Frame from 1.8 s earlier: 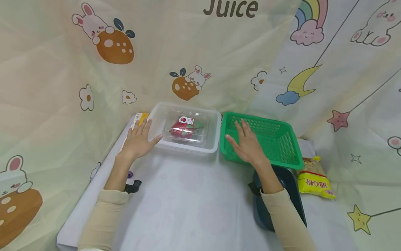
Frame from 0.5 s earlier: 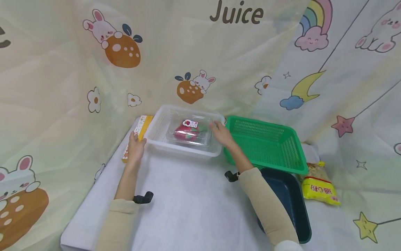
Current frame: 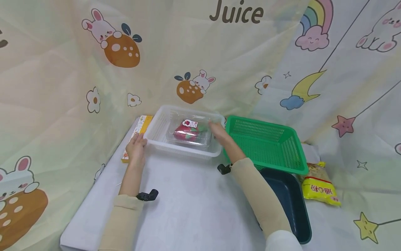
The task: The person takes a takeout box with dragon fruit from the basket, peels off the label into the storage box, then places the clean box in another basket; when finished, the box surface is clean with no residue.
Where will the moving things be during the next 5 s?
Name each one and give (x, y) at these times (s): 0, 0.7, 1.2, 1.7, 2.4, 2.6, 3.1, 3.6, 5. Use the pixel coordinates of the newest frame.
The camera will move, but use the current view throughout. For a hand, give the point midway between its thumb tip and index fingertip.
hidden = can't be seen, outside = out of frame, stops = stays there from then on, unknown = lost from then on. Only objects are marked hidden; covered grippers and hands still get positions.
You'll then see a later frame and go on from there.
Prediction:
clear takeout box with dragon fruit: (190, 130) (186, 130) (187, 130) (186, 127) (190, 124) (190, 127) (192, 137) (195, 150) (198, 181)
white and red fruit label: (190, 123) (185, 124) (187, 122) (185, 118) (190, 116) (190, 119) (191, 128) (194, 142) (198, 172)
right hand: (211, 124) (207, 131) (206, 131) (208, 128) (215, 128) (217, 131) (219, 138) (225, 151) (227, 185)

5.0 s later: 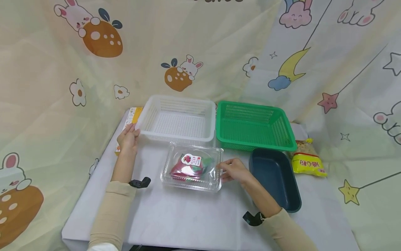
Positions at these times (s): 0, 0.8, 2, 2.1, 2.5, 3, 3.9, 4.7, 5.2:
left hand: (136, 126) (132, 127) (147, 141) (149, 144) (158, 152) (166, 155) stops
right hand: (220, 169) (222, 165) (197, 145) (195, 145) (190, 147) (188, 150) (187, 157) stops

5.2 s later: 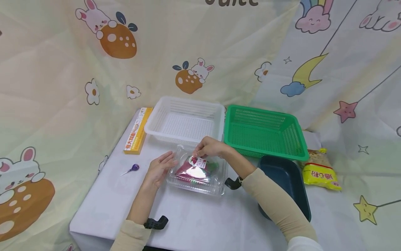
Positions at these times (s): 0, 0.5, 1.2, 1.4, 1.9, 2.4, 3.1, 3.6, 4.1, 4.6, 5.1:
white and red fruit label: (197, 162) (199, 158) (198, 146) (203, 148) (223, 149) (247, 156) (270, 171) (272, 178) stops
right hand: (195, 157) (196, 152) (203, 143) (208, 145) (229, 146) (254, 154) (277, 167) (278, 173) (279, 173) (283, 168) (278, 161)

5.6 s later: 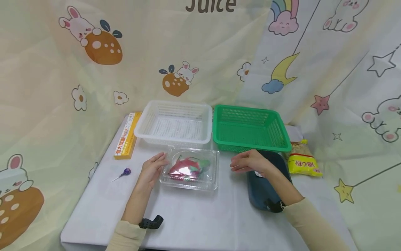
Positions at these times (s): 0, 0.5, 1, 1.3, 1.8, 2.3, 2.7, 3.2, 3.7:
clear takeout box with dragon fruit: (190, 168) (189, 168) (190, 167) (191, 166) (196, 160) (209, 141) (220, 128) (234, 120) (243, 118)
left hand: (166, 157) (166, 157) (165, 156) (163, 158) (164, 154) (174, 133) (185, 117) (201, 106) (213, 104)
right hand: (235, 162) (218, 167) (215, 168) (216, 166) (223, 156) (238, 138) (251, 125) (265, 118) (273, 115)

